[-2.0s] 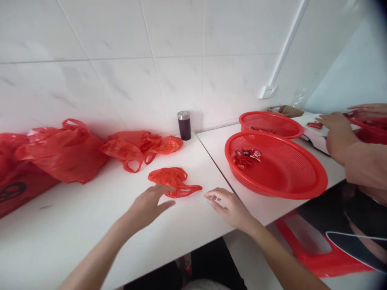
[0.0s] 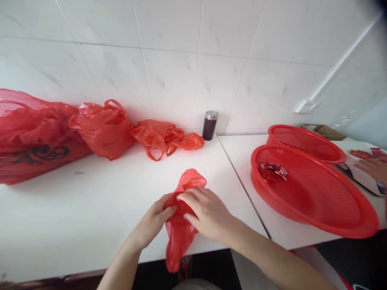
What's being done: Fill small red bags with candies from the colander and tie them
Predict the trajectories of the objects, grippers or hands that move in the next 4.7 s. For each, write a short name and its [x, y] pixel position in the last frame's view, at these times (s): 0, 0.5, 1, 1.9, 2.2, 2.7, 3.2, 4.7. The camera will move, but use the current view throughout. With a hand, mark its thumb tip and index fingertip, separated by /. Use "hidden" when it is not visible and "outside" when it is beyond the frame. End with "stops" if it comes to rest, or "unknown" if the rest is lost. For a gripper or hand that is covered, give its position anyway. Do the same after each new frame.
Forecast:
small red plastic bag: [183, 216] [185, 204] [186, 223] [194, 225] [198, 224] [201, 210] [200, 199] [199, 204]
red plastic colander: [310, 191] [310, 191] [300, 191] [283, 182] [283, 182] [283, 182] [283, 182] [259, 150]
handful of red wrapped candies: [273, 172] [273, 172] [273, 172] [247, 168] [248, 169] [227, 194] [217, 201] [217, 201]
red wrapped candy: hidden hidden hidden hidden hidden [253, 168] [244, 165] hidden
left hand: [178, 206]/[183, 198] [154, 198]/[154, 200] [153, 204]/[157, 203] [161, 209]/[162, 208] [164, 205]/[166, 204] [176, 190]/[181, 191] [170, 194]/[166, 184] [169, 192]/[168, 180]
right hand: [189, 214]/[177, 205] [234, 181]/[220, 179] [249, 196]/[246, 178] [237, 172]/[241, 162] [243, 170]/[239, 165] [216, 200]/[209, 191] [239, 168]/[239, 162] [270, 152]/[268, 142]

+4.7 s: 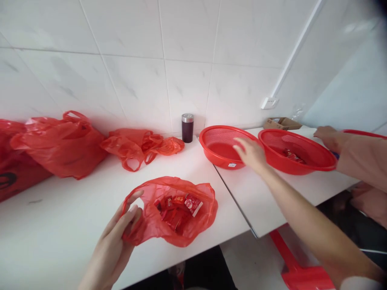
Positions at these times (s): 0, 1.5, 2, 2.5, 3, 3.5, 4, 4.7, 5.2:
small red plastic bag: [175, 210] [122, 222] [130, 219] [119, 224] [83, 234] [92, 224] [102, 223] [122, 214] [143, 206]
red plastic colander: [230, 147] [269, 137] stops
red plastic colander: [295, 151] [195, 204] [227, 180] [238, 165] stops
handful of red wrapped candies: [293, 155] [209, 206] [232, 191] [241, 172] stops
left hand: [139, 206]/[141, 192] [112, 211]/[106, 195] [117, 210]/[110, 195] [105, 215]/[109, 209] outside [85, 151]/[99, 139] [127, 157]/[131, 174] [131, 185]/[146, 173] [114, 215]/[124, 215]
right hand: [239, 147]/[238, 138] [185, 166]/[183, 149] [238, 153]/[245, 153] [148, 219]/[142, 206] [149, 140]/[151, 148] [139, 130]/[150, 135] [137, 163]/[135, 164] [140, 178]/[140, 185] [175, 174]/[177, 177]

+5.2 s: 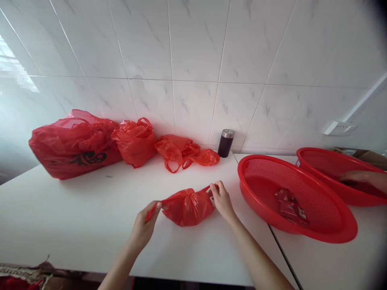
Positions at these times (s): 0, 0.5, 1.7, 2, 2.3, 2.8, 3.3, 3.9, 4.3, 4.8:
small red plastic bag: [187, 207] [191, 208] [182, 208] [184, 211] [185, 212] [82, 215] [82, 209] stops
small red plastic bag: [205, 157] [205, 157] [205, 157] [205, 157] [205, 157] [205, 157] [196, 182] [200, 213] [191, 214] [194, 240]
left hand: [161, 205]/[166, 209] [178, 193]/[180, 202] [156, 198]/[157, 210] [155, 189]/[155, 190] [174, 202]/[173, 198] [122, 202]/[120, 197] [166, 187]/[161, 180] [173, 220]/[179, 208] [165, 206]/[163, 205] [168, 208]/[165, 210]
right hand: [211, 185]/[212, 189] [203, 195]/[200, 196] [208, 192]/[212, 198] [211, 190]/[210, 192] [213, 191]/[214, 188] [203, 174]/[201, 170] [215, 185]/[212, 186] [215, 199]/[219, 199] [215, 205]/[210, 201] [194, 220]/[188, 219]

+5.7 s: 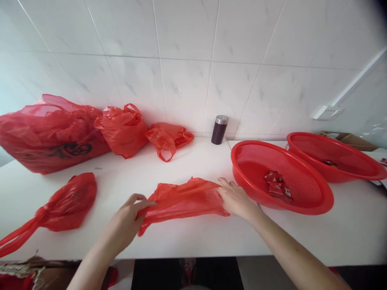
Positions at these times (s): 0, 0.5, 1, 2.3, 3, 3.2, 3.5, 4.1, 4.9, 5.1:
small red plastic bag: [184, 201] [212, 213] [220, 233] [205, 218] [209, 214] [207, 210] [213, 211] [195, 207] [153, 214] [166, 204]
red plastic colander: [281, 176] [279, 174] [319, 152] stops
handful of red wrapped candies: [278, 184] [278, 184] [268, 202] [208, 216] [212, 208] [212, 208] [212, 208] hidden hidden hidden
left hand: [146, 212]/[156, 206] [167, 205]/[173, 194] [177, 212]/[179, 202] [174, 195]/[176, 185] [176, 222]/[173, 217] [159, 215]/[153, 212] [177, 205]/[168, 194] [129, 156]/[143, 153] [168, 160]/[169, 180] [176, 185]/[179, 192]
right hand: [230, 199]/[218, 195] [260, 196]/[256, 190] [255, 199]/[252, 182] [216, 220]/[201, 209] [258, 192]/[244, 184] [260, 188]/[245, 178] [252, 188]/[235, 173] [246, 140]/[244, 134] [178, 190]/[179, 184] [181, 176]/[174, 171]

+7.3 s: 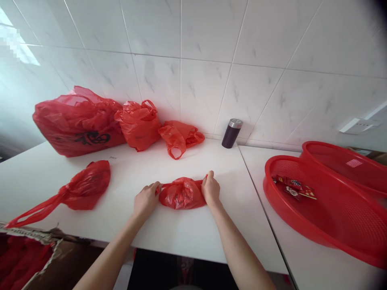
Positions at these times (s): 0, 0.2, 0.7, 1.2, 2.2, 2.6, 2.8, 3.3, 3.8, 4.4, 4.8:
small red plastic bag: [183, 194] [183, 195] [150, 187] [96, 187] stops
small red plastic bag: hidden hidden hidden [184, 134] [206, 172] [226, 180] [223, 177] [224, 197] [216, 199] [212, 204] [205, 194]
small red plastic bag: hidden hidden hidden hidden [195, 167] [191, 152] [187, 126] [212, 151] stops
left hand: [160, 187]/[161, 192] [160, 182]/[161, 182] [147, 180]/[147, 177] [168, 189]/[169, 182] [200, 180]/[193, 162] [171, 153]/[170, 152] [179, 135]/[168, 128] [193, 176]/[195, 177] [203, 199]/[191, 185] [198, 194]/[194, 195] [173, 180]/[173, 182]
right hand: [207, 178]/[205, 177] [206, 174]/[206, 176] [208, 173]/[211, 173] [196, 154]/[193, 152] [221, 176]/[213, 166] [243, 173]/[241, 166] [244, 175]/[242, 167] [248, 187]/[249, 175] [235, 193]/[236, 182] [230, 206]/[228, 195] [241, 198]/[235, 191]

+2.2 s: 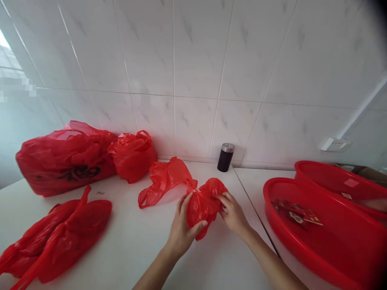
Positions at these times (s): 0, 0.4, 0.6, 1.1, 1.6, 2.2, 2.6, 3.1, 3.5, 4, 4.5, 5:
small red plastic bag: [206, 205] [228, 213] [224, 211] [229, 239] [220, 243] [216, 250] [207, 237] [196, 264] [224, 283] [205, 253] [210, 283] [209, 257]
small red plastic bag: [193, 197] [188, 180] [183, 154] [210, 179] stops
left hand: [200, 216]/[192, 194] [168, 186]/[166, 184] [176, 167]/[165, 159] [192, 213]/[195, 214] [206, 244]/[191, 225] [200, 236]/[194, 237] [170, 220]/[170, 223] [168, 259]/[162, 249] [181, 257]/[180, 233] [171, 258]/[185, 247] [170, 237]/[170, 235] [189, 243]/[193, 236]
right hand: [222, 208]/[212, 196] [245, 204]/[242, 195] [246, 207]/[243, 197] [253, 224]/[252, 208] [241, 232]/[239, 218] [237, 250]/[233, 235] [249, 238]/[240, 228] [239, 259]/[217, 230] [245, 261]/[223, 238] [243, 279]/[217, 252] [250, 244]/[239, 237] [244, 279]/[219, 241]

